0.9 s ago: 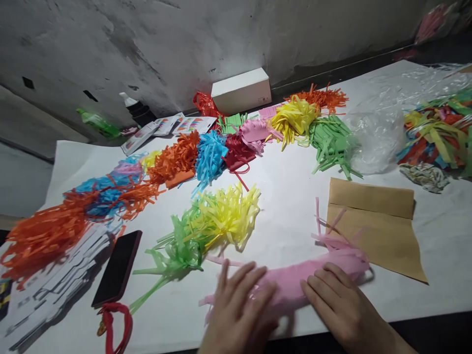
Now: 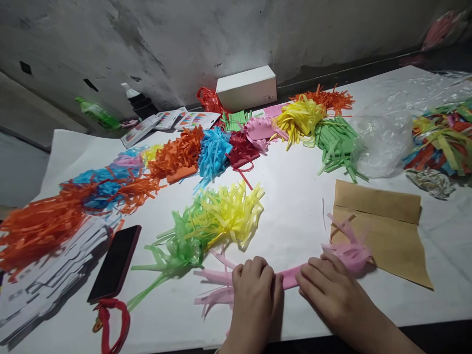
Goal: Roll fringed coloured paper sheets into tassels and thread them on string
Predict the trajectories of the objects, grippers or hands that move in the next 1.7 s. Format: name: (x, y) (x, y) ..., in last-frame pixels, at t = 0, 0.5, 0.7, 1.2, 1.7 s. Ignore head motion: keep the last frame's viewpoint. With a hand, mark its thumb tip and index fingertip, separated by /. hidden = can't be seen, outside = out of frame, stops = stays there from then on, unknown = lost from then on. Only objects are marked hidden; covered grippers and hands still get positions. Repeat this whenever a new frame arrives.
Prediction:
left hand: (273, 273)/(276, 282) (285, 283)/(288, 291) (274, 280)/(280, 289) (279, 280)/(284, 280) (280, 285)/(283, 294)
right hand: (312, 279)/(300, 280) (315, 284)/(304, 291) (325, 268)/(319, 278) (306, 279)/(304, 296) (326, 282)/(312, 288)

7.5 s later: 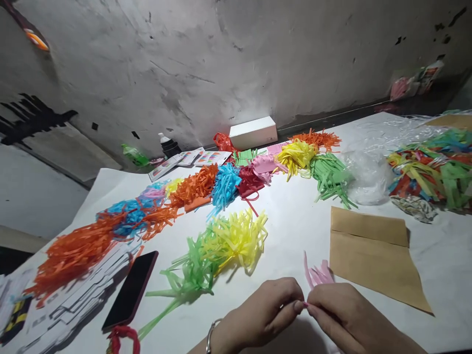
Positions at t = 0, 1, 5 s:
pink fringed paper sheet: (311, 293) (310, 297) (246, 249)
left hand: (302, 307)/(302, 314) (301, 315)/(300, 319) (183, 202)/(189, 205)
right hand: (307, 303)/(322, 328) (313, 310)/(318, 329) (220, 268)/(226, 287)

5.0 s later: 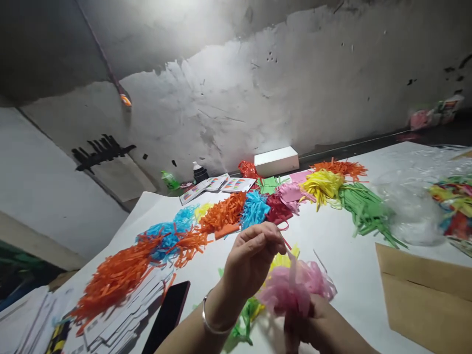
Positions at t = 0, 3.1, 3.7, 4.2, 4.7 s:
pink fringed paper sheet: (296, 286) (300, 273) stops
red fringed paper sheet: hidden (282, 218) (287, 210) (317, 209) (394, 209)
stack of dark red fringed paper: (278, 208) (278, 206) (270, 201) (272, 201) (285, 208)
left hand: (268, 237)/(272, 240) (276, 223)/(274, 222) (262, 202)/(260, 201) (259, 198)/(259, 199) (280, 213)/(277, 212)
right hand: (287, 307)/(281, 332) (276, 219)/(276, 223) (287, 217)/(288, 220) (331, 206)/(334, 212) (421, 214)/(415, 211)

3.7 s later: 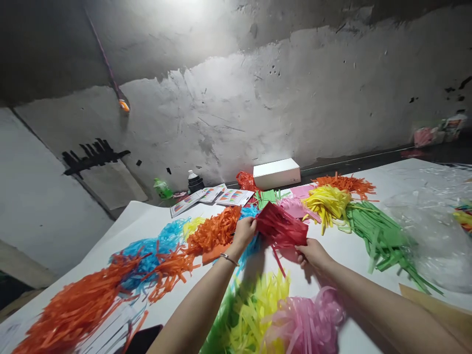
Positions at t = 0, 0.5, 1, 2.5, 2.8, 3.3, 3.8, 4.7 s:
red fringed paper sheet: (289, 232) (326, 234) (434, 248) hidden outside outside outside outside
stack of dark red fringed paper: (270, 220) (272, 221) (287, 231) (298, 236) stops
left hand: (261, 221)/(259, 220) (258, 217)/(257, 217) (282, 237)/(279, 234) unknown
right hand: (290, 241)/(290, 244) (343, 232)/(347, 240) outside/(464, 253) unknown

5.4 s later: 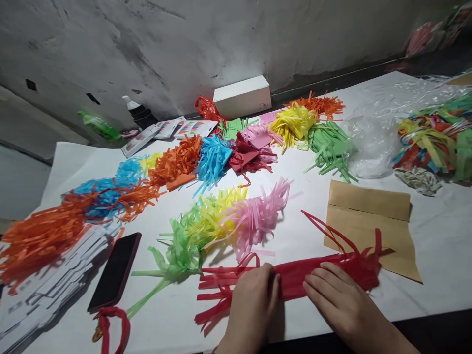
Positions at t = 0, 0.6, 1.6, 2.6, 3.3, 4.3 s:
red fringed paper sheet: (294, 278) (296, 279) (296, 290) (298, 286) (295, 293) (298, 288)
left hand: (272, 275)/(275, 285) (276, 283)/(281, 293) (282, 289)/(287, 296) (274, 284)/(278, 290) (284, 293)/(289, 301) (286, 286)/(294, 295)
right hand: (322, 297)/(303, 290) (322, 276)/(316, 284) (320, 285)/(309, 290) (333, 315)/(306, 300) (318, 290)/(304, 295) (313, 284)/(305, 291)

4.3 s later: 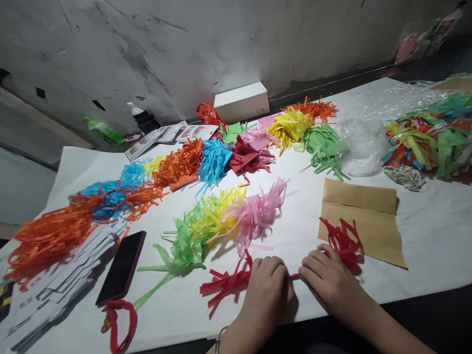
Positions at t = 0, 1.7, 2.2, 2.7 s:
red fringed paper sheet: (294, 277) hidden hidden (314, 262)
left hand: (283, 277)/(291, 284) (362, 162)/(358, 159) (378, 158)/(359, 165) (301, 257)/(302, 258)

